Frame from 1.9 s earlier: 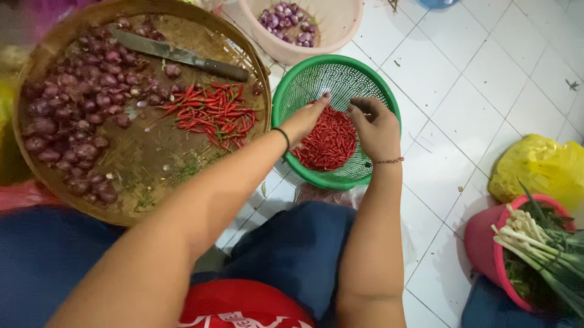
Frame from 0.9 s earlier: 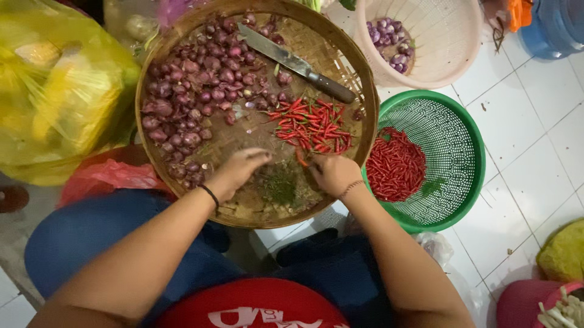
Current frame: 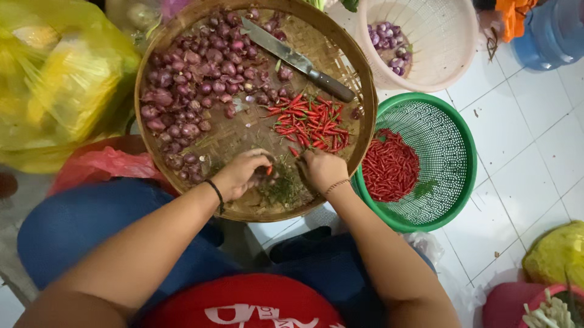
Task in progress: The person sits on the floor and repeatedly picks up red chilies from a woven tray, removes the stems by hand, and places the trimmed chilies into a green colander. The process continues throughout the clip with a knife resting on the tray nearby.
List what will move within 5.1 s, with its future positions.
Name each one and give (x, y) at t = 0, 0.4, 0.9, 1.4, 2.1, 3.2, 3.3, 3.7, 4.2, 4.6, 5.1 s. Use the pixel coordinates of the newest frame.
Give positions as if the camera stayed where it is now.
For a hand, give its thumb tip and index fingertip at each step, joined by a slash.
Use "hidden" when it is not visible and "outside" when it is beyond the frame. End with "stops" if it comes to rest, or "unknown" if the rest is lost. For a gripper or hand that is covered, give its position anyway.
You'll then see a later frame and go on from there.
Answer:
bunch of red chilies: (268, 169) (278, 162) (277, 165) (260, 175) (275, 168) (265, 168) (263, 170) (263, 171) (275, 167) (271, 174) (275, 164)
left hand: (268, 162)/(271, 163) (275, 164)/(280, 159) (278, 169)/(279, 163) (270, 162)/(276, 164) (290, 177)/(289, 169) (268, 150)/(274, 159) (268, 153)/(273, 159) (276, 167)/(280, 167) (288, 173)/(289, 169) (282, 164)/(287, 167) (287, 169)/(290, 162)
right hand: (298, 163)/(307, 160) (292, 173)/(289, 165) (281, 174)/(278, 177) (328, 155)/(327, 147) (306, 158)/(305, 158) (304, 168)/(307, 158) (298, 167)/(302, 156) (302, 166)/(304, 145) (298, 164)/(296, 163) (334, 171)/(336, 159) (299, 172)/(300, 164)

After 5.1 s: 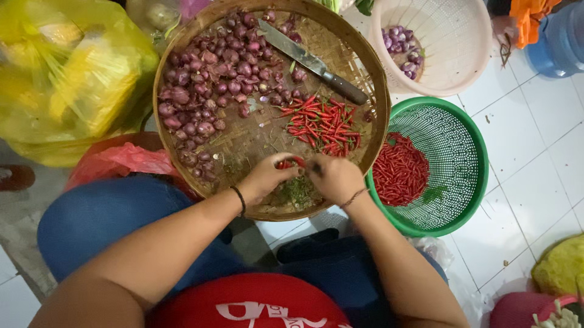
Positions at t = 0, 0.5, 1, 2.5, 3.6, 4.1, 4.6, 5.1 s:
bunch of red chilies: (287, 164) (283, 178) (286, 161) (285, 166) (289, 165) (288, 166) (281, 173) (280, 172)
left hand: (298, 169)/(301, 162) (293, 161)/(298, 166) (296, 161)/(299, 164) (298, 175)/(298, 172) (306, 176)/(299, 171) (301, 172)/(300, 174) (291, 163)/(297, 164) (294, 166)/(297, 169)
right hand: (310, 172)/(312, 165) (307, 180)/(307, 177) (304, 176)/(301, 177) (310, 166)/(313, 163) (308, 168)/(306, 163) (322, 177)/(319, 167) (335, 156)/(334, 147) (337, 158)/(335, 151)

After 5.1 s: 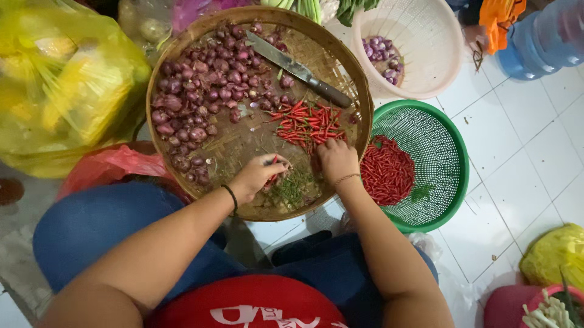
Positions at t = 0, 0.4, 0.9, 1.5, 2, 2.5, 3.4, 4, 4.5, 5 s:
bunch of red chilies: (272, 173) (288, 160) (287, 171) (286, 168) (283, 158) (284, 166) (286, 163) (287, 157) (292, 163) (270, 160)
left hand: (285, 167)/(288, 170) (301, 165)/(302, 162) (292, 159)/(300, 165) (298, 158)/(299, 158) (291, 145)/(291, 150) (299, 158)/(301, 154) (291, 154)/(294, 155) (302, 163)/(301, 167) (301, 173)/(304, 172) (276, 149)/(274, 153)
right hand: (327, 158)/(324, 152) (309, 157)/(309, 155) (336, 154)/(341, 152) (331, 155)/(336, 149) (316, 168)/(316, 163) (324, 153)/(331, 145) (315, 163)/(325, 157) (306, 171)/(311, 159) (308, 169)/(314, 163) (303, 210)/(296, 199)

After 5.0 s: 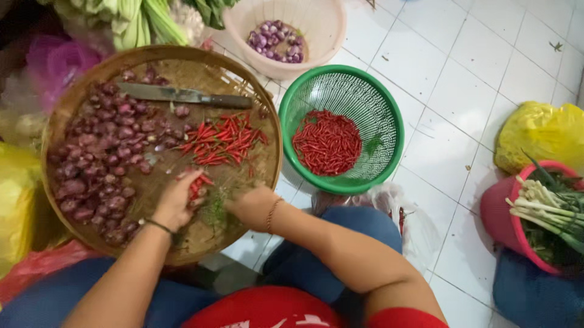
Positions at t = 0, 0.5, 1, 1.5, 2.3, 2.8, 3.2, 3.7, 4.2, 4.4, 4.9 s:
bunch of red chilies: (197, 186) (291, 145) hidden hidden hidden hidden hidden hidden hidden hidden hidden
left hand: (197, 173)/(198, 177) (298, 127)/(296, 132) (300, 125)/(306, 123) (128, 159)/(140, 158) (204, 177)/(209, 172) (211, 185)/(213, 185) (212, 189)/(213, 184) (191, 176)/(197, 176) (208, 181)/(211, 181) (202, 178)/(206, 176) (204, 178)/(208, 171)
right hand: (241, 217)/(231, 209) (234, 238)/(225, 230) (238, 229)/(229, 223) (258, 163)/(258, 154) (236, 179)/(228, 165) (217, 186)/(214, 181) (232, 180)/(230, 181) (237, 164)/(244, 157) (216, 187)/(216, 182) (211, 203)/(206, 201) (243, 153)/(244, 149)

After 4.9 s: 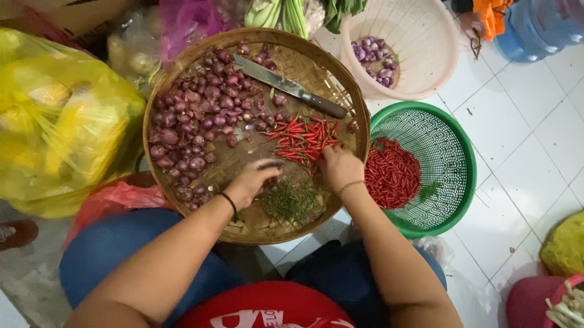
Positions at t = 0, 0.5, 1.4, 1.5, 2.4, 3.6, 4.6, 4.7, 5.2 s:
left hand: (278, 170)/(282, 163) (287, 173)/(288, 168) (279, 166)/(282, 167) (273, 163)/(276, 167) (283, 169)/(286, 170) (290, 181)/(291, 175) (280, 166)/(285, 166) (280, 166)/(285, 166) (279, 164)/(280, 161)
right hand: (323, 159)/(325, 155) (289, 184)/(288, 184) (283, 187)/(279, 176) (285, 198)/(286, 193) (293, 183)/(293, 175) (295, 174)/(294, 174) (311, 169)/(311, 160) (312, 165)/(314, 157) (290, 173)/(288, 167)

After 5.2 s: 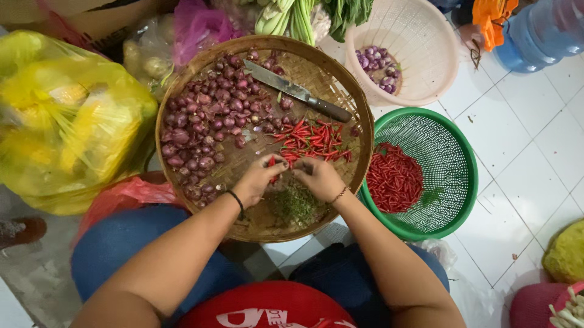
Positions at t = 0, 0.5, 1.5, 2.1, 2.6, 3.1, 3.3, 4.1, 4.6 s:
bunch of red chilies: (274, 169) (275, 170) (273, 169) (272, 172) (260, 173) (262, 178) (267, 178) (270, 178) (258, 170)
left hand: (286, 165)/(287, 163) (284, 165)/(288, 165) (250, 138)/(286, 151) (279, 162)/(282, 160) (266, 158)/(269, 160) (273, 163)/(274, 167) (279, 167)/(280, 172) (278, 170)/(284, 171) (262, 155)/(271, 161)
right hand: (296, 174)/(294, 168) (293, 175)/(293, 181) (307, 169)/(316, 165) (295, 169)/(295, 164) (302, 161)/(305, 152) (297, 166)/(294, 151) (294, 165)/(293, 157) (303, 165)/(299, 166) (296, 159)/(297, 153)

